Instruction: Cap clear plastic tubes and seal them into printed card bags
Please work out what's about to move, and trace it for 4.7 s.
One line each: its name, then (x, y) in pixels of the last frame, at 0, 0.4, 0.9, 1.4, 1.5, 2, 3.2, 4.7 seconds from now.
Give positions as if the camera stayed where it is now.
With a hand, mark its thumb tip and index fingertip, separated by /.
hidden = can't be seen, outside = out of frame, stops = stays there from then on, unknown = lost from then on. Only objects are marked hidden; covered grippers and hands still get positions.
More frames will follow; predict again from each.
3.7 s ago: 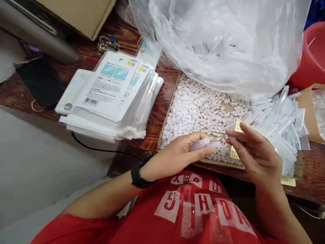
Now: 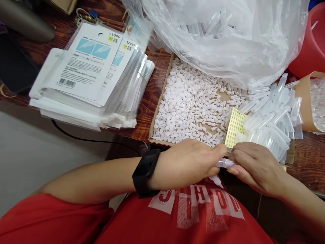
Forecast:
bunch of clear plastic tubes: (222, 163) (223, 158) (219, 137) (218, 142) (218, 142) (216, 152) (221, 162) (200, 115)
left hand: (216, 167)/(214, 159) (221, 160)/(216, 153) (238, 145)/(221, 151) (235, 150)/(223, 154) (232, 152)/(220, 153) (220, 157)/(224, 151) (213, 159)/(225, 155) (209, 95)/(217, 121)
right hand: (225, 170)/(232, 168) (231, 164)/(234, 163) (306, 108)/(312, 105) (310, 109)/(318, 95) (286, 125)/(288, 111) (238, 158)/(236, 145) (229, 167)/(230, 159) (214, 139)/(219, 126)

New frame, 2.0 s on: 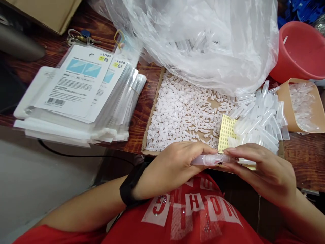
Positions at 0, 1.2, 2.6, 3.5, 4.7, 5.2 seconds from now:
bunch of clear plastic tubes: (208, 160) (213, 170) (189, 126) (199, 132) (214, 135) hidden
printed card bag: (75, 83) (75, 83) (75, 83) (83, 87) (174, 75) (192, 102)
left hand: (213, 164)/(216, 158) (205, 167)/(216, 162) (194, 108)/(205, 130) (81, 77)/(60, 79) (168, 73)/(164, 50) (192, 104)/(192, 96)
right hand: (229, 164)/(224, 152) (222, 174)/(222, 165) (205, 147)/(209, 134) (207, 141)/(211, 130) (224, 146)/(226, 138) (214, 148)/(232, 136)

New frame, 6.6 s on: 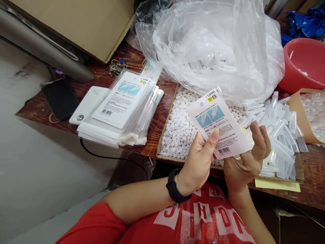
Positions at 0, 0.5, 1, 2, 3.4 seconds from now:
printed card bag: (217, 124) (215, 121) (216, 131) (218, 135) (217, 122)
white adhesive liner strip: (219, 168) (215, 172) (212, 175) (216, 173) (222, 191)
left hand: (219, 128)/(220, 120) (217, 122)/(218, 121) (217, 141)/(224, 134) (212, 144)/(219, 138) (216, 141)/(220, 132)
right hand: (226, 142)/(227, 149) (219, 144)/(220, 141) (225, 156)/(232, 138) (230, 157)/(227, 152) (228, 196)/(228, 196)

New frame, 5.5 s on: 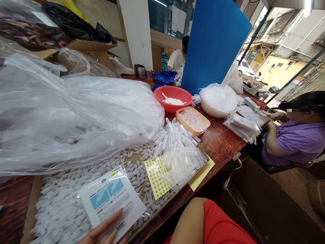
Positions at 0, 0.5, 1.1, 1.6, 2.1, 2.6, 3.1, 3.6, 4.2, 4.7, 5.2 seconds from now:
printed card bag: hidden hidden (102, 213) (128, 198) (125, 202) (120, 207) (120, 206) (118, 206) (119, 206) (108, 211) (107, 210)

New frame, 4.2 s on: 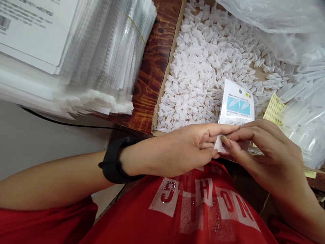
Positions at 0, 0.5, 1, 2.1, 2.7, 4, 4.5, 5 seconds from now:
printed card bag: (236, 117) (239, 113) (252, 115) (247, 177) (241, 210) (265, 211) hidden hidden
left hand: (224, 154)/(256, 137) (224, 139)/(245, 124) (230, 156)/(249, 136) (278, 177)/(270, 158) (267, 206)/(265, 228) (259, 194)/(250, 205) (272, 120)/(240, 118) outside
right hand: (228, 142)/(229, 143) (275, 151)/(294, 134) (270, 160)/(274, 160) (285, 205)/(287, 209) (298, 222)/(291, 220) (282, 212)/(276, 215) unknown

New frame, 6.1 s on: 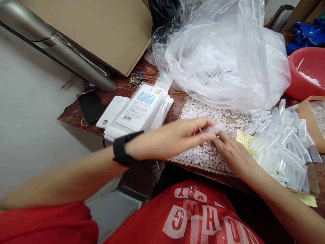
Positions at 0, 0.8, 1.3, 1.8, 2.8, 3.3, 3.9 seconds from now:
clear plastic tube: (212, 129) (206, 147) (221, 162) (223, 164) hidden hidden (203, 144)
clear plastic tube: hidden hidden hidden hidden hidden (242, 118) (211, 145)
left hand: (217, 135)/(218, 135) (212, 140)/(218, 143) (220, 167)/(224, 167) (224, 169)/(227, 167) (257, 129)/(247, 119) (236, 122)/(234, 118) (213, 150)/(213, 151)
right hand: (222, 145)/(211, 143) (222, 158)/(215, 147) (231, 164)/(235, 156) (231, 167)/(231, 165) (217, 160)/(211, 154) (211, 156)/(203, 151) (230, 149)/(237, 133)

